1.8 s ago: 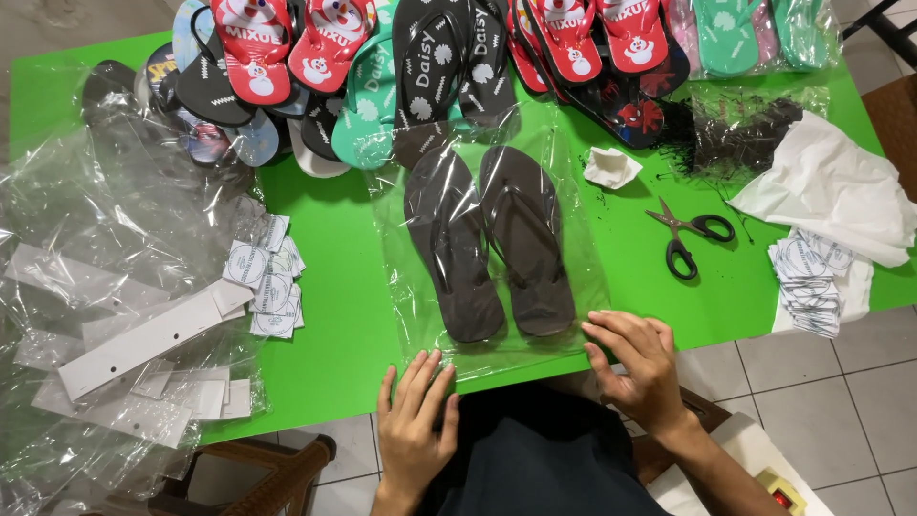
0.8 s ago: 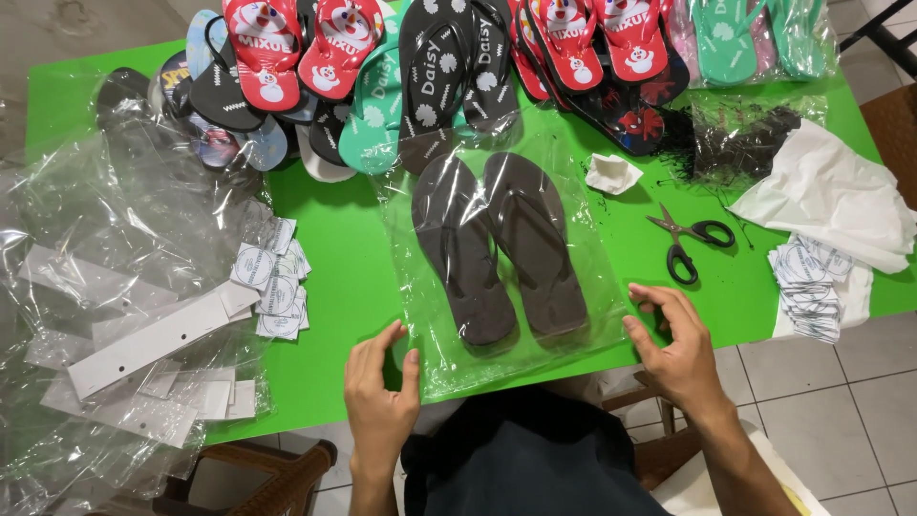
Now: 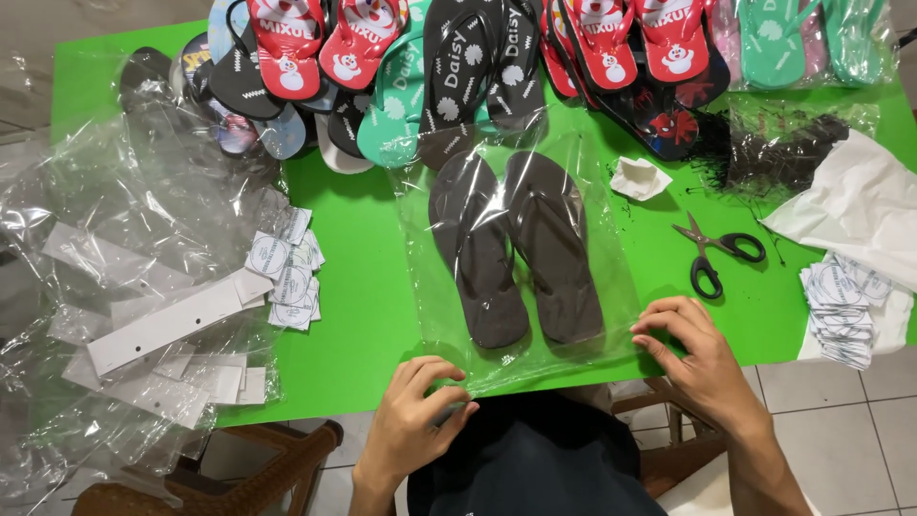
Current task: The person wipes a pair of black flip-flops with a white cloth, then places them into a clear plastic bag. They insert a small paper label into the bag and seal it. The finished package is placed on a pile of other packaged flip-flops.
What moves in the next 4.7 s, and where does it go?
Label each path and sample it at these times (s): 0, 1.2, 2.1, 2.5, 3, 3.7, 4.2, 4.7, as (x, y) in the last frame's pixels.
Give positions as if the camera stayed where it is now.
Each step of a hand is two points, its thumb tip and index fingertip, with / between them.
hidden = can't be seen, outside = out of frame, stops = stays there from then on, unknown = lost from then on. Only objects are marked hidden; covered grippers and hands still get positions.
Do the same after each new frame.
clear plastic bag with black flip-flops: (514, 252) (508, 271) (508, 271) (508, 271) (508, 271) (506, 262) (508, 262) (508, 271)
small white paper label: hidden hidden (304, 304) (326, 294) (489, 352) (565, 328) (529, 426) (487, 362)
left hand: (476, 404)/(459, 402) (331, 332)/(316, 316) (320, 301)/(302, 289) (319, 304)/(318, 296) (482, 360)/(490, 377) (489, 402)/(483, 379) (488, 377)/(487, 376) (497, 396)/(491, 404)
right hand: (636, 342)/(633, 335) (613, 402)/(612, 392) (604, 402)/(604, 396) (596, 392)/(601, 386) (516, 377)/(534, 323) (579, 337)/(600, 311) (546, 417)/(538, 424) (520, 400)/(497, 365)

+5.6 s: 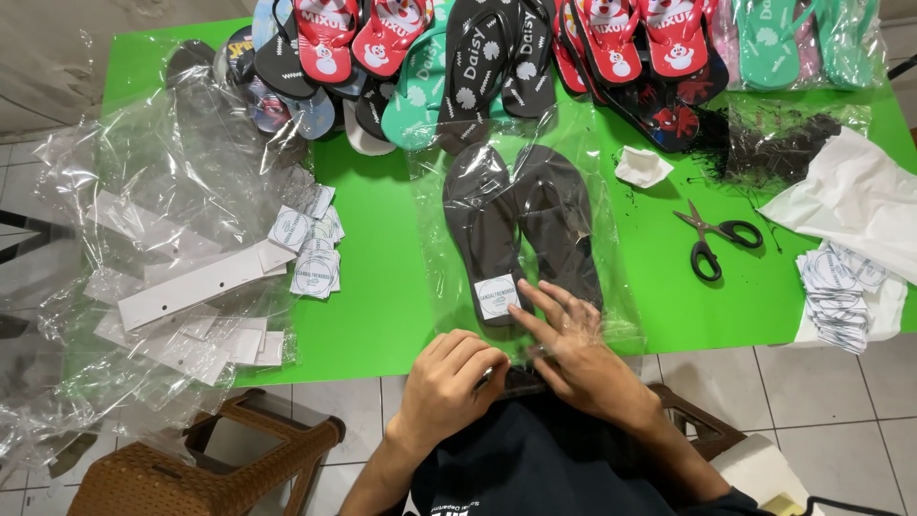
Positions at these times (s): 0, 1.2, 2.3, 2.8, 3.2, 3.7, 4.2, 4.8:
left hand: (505, 356)/(498, 363) (423, 379)/(428, 366) (438, 372)/(432, 388) (432, 363)/(430, 372) (443, 352)/(425, 343) (444, 358)/(425, 348) (513, 377)/(514, 360) (483, 366)/(482, 350)
right hand: (529, 353)/(509, 307) (642, 348)/(637, 334) (642, 333)/(648, 334) (646, 331)/(659, 312) (642, 325)/(659, 303) (635, 327)/(652, 305) (596, 346)/(594, 336) (591, 348)/(583, 320)

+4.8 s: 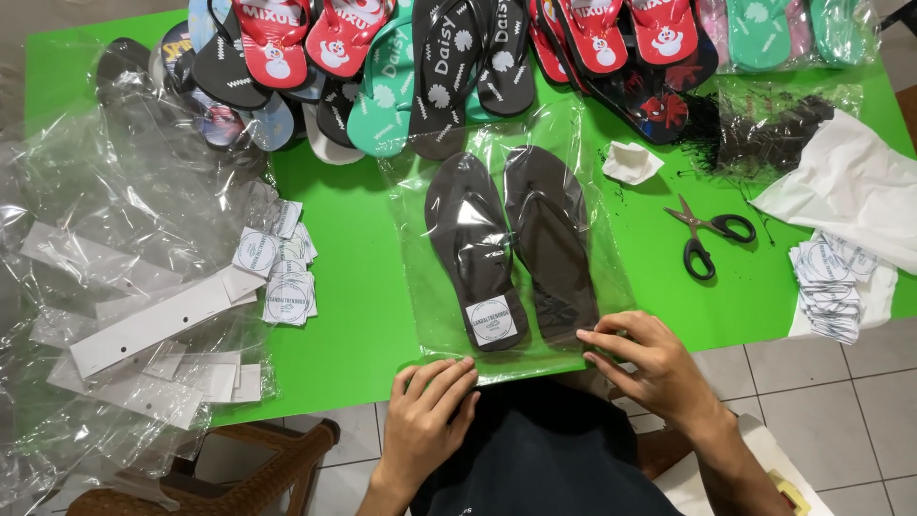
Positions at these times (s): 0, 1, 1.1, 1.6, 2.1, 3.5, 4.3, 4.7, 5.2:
clear plastic bag with black flip-flops: (512, 249) (501, 256) (501, 256) (505, 258) (517, 264) (559, 285) (571, 293) (592, 272) (825, 92)
small white paper label: (491, 320) (472, 320) (472, 320) (477, 320) (494, 329) (572, 353) (596, 358) (620, 345) (802, 181)
left hand: (477, 389)/(476, 372) (450, 393)/(439, 362) (428, 379)/(405, 349) (428, 371)/(402, 345) (450, 369)/(447, 375) (505, 367)/(515, 333) (528, 383)/(540, 355) (517, 388)/(540, 343) (461, 335)/(453, 289)
right hand: (588, 359)/(579, 332) (615, 369)/(610, 342) (640, 353)/(649, 320) (628, 362)/(640, 371) (649, 337)/(650, 324) (674, 343)/(655, 300) (640, 374)/(663, 298) (652, 357)/(670, 294) (846, 208)/(841, 220)

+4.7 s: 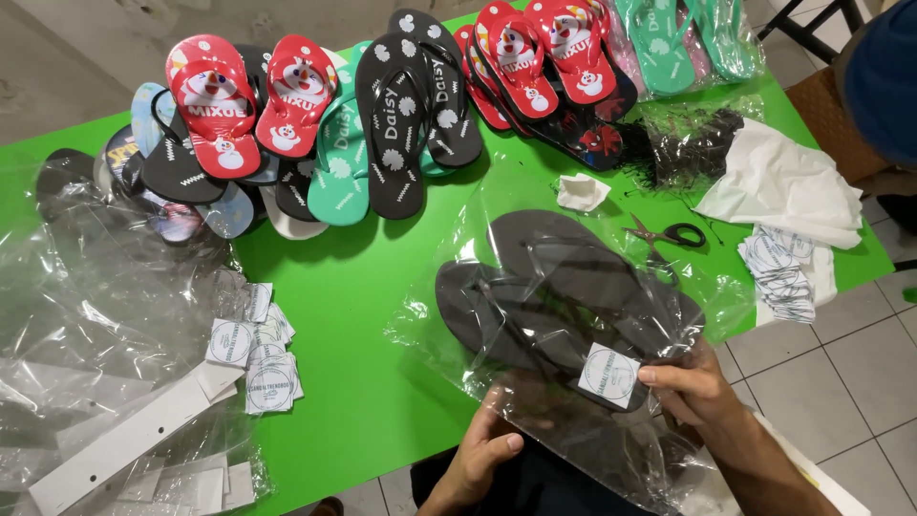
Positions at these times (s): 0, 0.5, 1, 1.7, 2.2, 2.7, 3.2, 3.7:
clear plastic bag with black flip-flops: (569, 312) (731, 124) (738, 18) (702, 37) (685, 33) stops
small white paper label: (609, 374) (733, 195) (710, 28) (671, 51) (668, 64) stops
left hand: (520, 438)/(534, 384) (455, 393)/(439, 348) (459, 402)/(453, 364) (458, 405)/(448, 361) (460, 404)/(450, 361) (466, 401)/(456, 360) (458, 356)/(454, 322) (433, 142)/(424, 137)
right hand: (641, 377)/(644, 314) (775, 209)/(774, 221) (735, 41)/(745, 40) (739, 38)/(759, 46) (776, 84)/(867, 52) (658, 104)/(674, 77) (637, 254)/(636, 226) (663, 281)/(657, 247)

